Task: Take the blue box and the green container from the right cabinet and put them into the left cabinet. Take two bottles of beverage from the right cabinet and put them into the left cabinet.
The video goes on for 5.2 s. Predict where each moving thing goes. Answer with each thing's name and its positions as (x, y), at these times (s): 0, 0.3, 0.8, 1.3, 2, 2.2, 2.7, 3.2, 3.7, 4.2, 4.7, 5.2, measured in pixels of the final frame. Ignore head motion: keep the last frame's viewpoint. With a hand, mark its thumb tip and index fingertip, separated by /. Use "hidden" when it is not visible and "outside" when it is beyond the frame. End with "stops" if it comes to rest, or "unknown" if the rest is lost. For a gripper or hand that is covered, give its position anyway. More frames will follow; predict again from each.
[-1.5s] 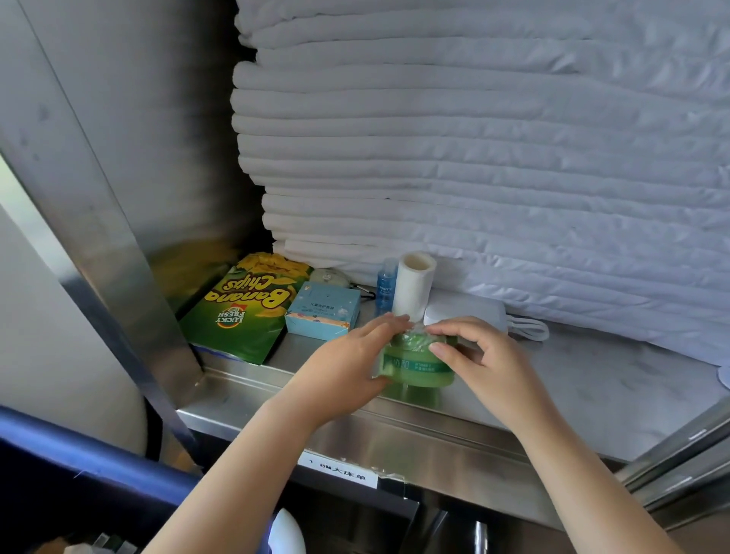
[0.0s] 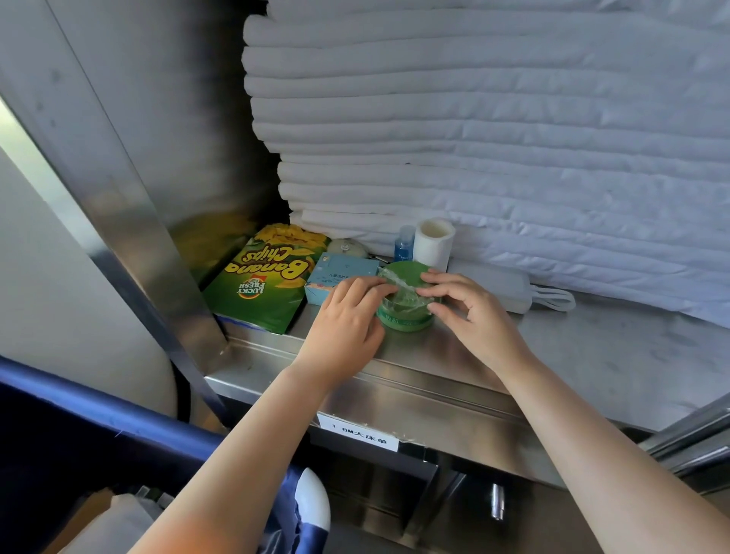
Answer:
left hand: (371, 318)/(387, 287) (369, 331)/(383, 290) (415, 394)/(415, 352) (449, 407)/(422, 354) unknown
right hand: (429, 305)/(418, 291) (438, 314)/(430, 276) (456, 358)/(466, 329) (467, 416)/(480, 357) unknown

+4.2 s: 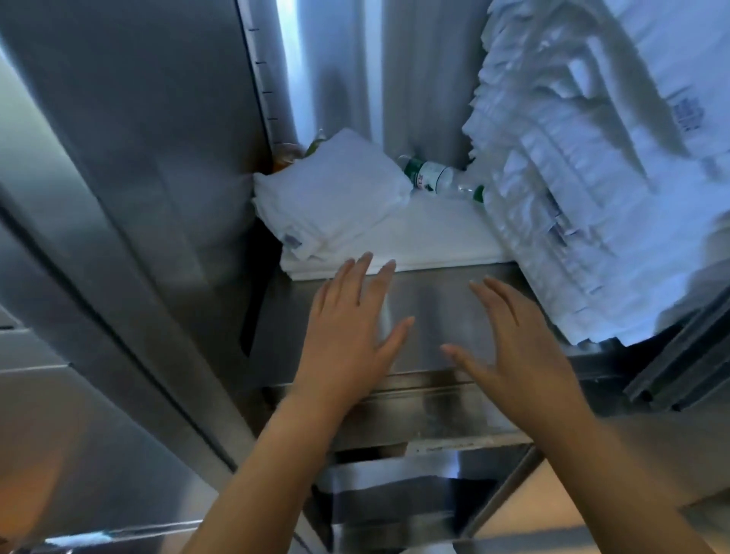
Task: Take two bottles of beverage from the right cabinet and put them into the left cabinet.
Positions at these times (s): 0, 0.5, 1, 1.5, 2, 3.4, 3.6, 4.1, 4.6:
orange beverage bottle: (286, 155) (286, 155) (286, 155) (296, 153) (293, 157) (304, 132) (301, 134) (291, 148) (362, 215)
yellow beverage bottle: (316, 143) (316, 143) (316, 143) (317, 146) (313, 147) (333, 112) (333, 115) (338, 136) (425, 201)
left hand: (408, 316)/(388, 261) (365, 198)/(343, 163) (314, 161)/(305, 154) (302, 157)/(278, 140) (298, 159)/(271, 137) (329, 140)/(280, 111) (326, 142)/(275, 116) (317, 153)/(266, 133) (398, 233)/(329, 186)
right hand: (443, 345)/(468, 281) (381, 216)/(390, 175) (338, 137)/(332, 132) (329, 137)/(333, 131) (328, 138)/(320, 128) (323, 136)/(339, 111) (324, 133)/(337, 110) (329, 152)/(347, 125) (430, 228)/(445, 184)

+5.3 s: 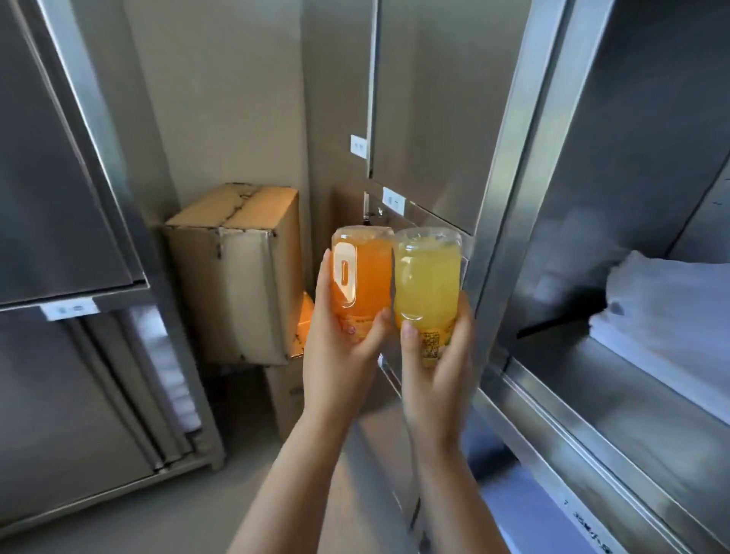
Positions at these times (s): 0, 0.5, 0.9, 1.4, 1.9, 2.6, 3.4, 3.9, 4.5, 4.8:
orange beverage bottle: (362, 287) (28, 291) outside outside outside outside outside outside outside outside
yellow beverage bottle: (427, 294) (100, 291) outside outside outside outside outside outside outside outside
left hand: (392, 310)/(331, 250) (59, 309)/outside outside outside outside outside outside outside outside outside
right hand: (410, 320)/(450, 287) (73, 317)/(135, 280) outside/(21, 275) outside outside outside outside outside outside outside

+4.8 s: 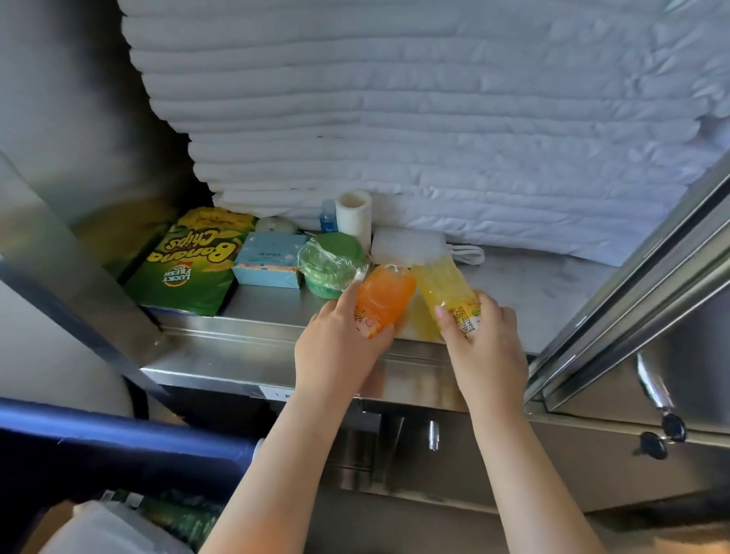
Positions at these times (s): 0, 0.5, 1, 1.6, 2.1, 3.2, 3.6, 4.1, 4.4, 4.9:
orange beverage bottle: (381, 302) (374, 305) (370, 304) (378, 274) (395, 280) (382, 261) (383, 248) stops
yellow beverage bottle: (449, 298) (453, 307) (453, 309) (455, 308) (457, 307) (453, 306) (452, 307) (455, 308) (461, 297) (451, 265)
left hand: (389, 319)/(355, 272) (393, 337)/(340, 283) (371, 337)/(334, 302) (349, 261)/(347, 224) (370, 237)/(402, 208) (384, 246)/(400, 197) (388, 236)/(404, 190) (426, 333)/(442, 287) (435, 325)/(447, 268) (444, 308)/(423, 249)
right hand: (442, 307)/(471, 293) (450, 334)/(489, 303) (454, 345)/(484, 312) (455, 342)/(484, 311) (455, 342)/(484, 310) (454, 344)/(481, 311) (455, 342)/(484, 309) (455, 350)/(491, 315) (469, 332)/(489, 314) (454, 231)/(465, 212)

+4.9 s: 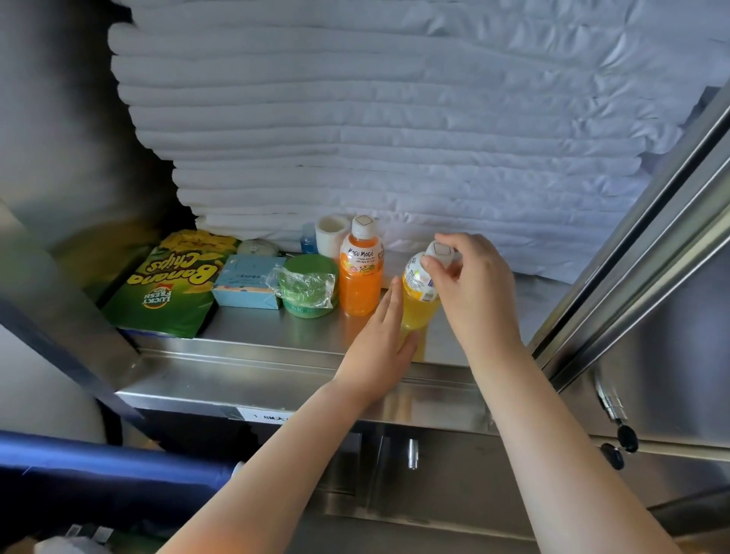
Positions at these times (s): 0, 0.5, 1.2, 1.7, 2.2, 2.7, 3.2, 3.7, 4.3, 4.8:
yellow beverage bottle: (422, 287) (415, 283) (416, 285) (417, 281) (413, 279) (409, 275) stops
left hand: (418, 327)/(397, 271) (402, 339)/(390, 287) (400, 348)/(399, 303) (398, 351)/(401, 309) (398, 351)/(400, 310) (398, 352)/(399, 314) (396, 356)/(399, 319) (380, 360)/(370, 321) (384, 355)/(367, 315) (370, 371)/(365, 334)
right hand: (424, 255)/(434, 237) (415, 245)/(424, 219) (426, 242)/(413, 224) (424, 243)/(415, 222) (417, 245)/(417, 221) (418, 243)/(408, 214) (405, 243)/(410, 218) (393, 315)/(415, 277) (393, 310)/(424, 290) (405, 344)/(423, 324)

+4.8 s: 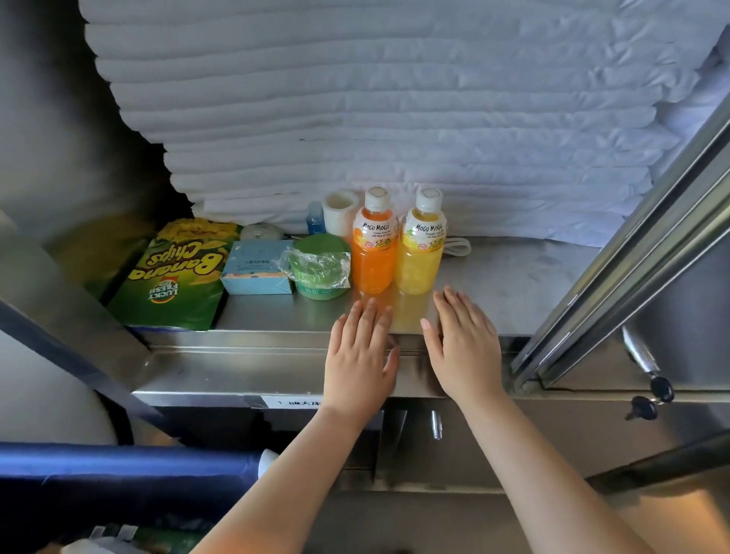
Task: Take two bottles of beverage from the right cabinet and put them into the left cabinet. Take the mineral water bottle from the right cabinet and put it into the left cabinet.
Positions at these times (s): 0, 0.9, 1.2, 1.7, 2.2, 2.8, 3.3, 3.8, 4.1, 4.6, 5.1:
left hand: (392, 349)/(383, 312) (591, 517)/(546, 440) outside unknown
right hand: (426, 318)/(441, 297) outside/(637, 470) outside unknown

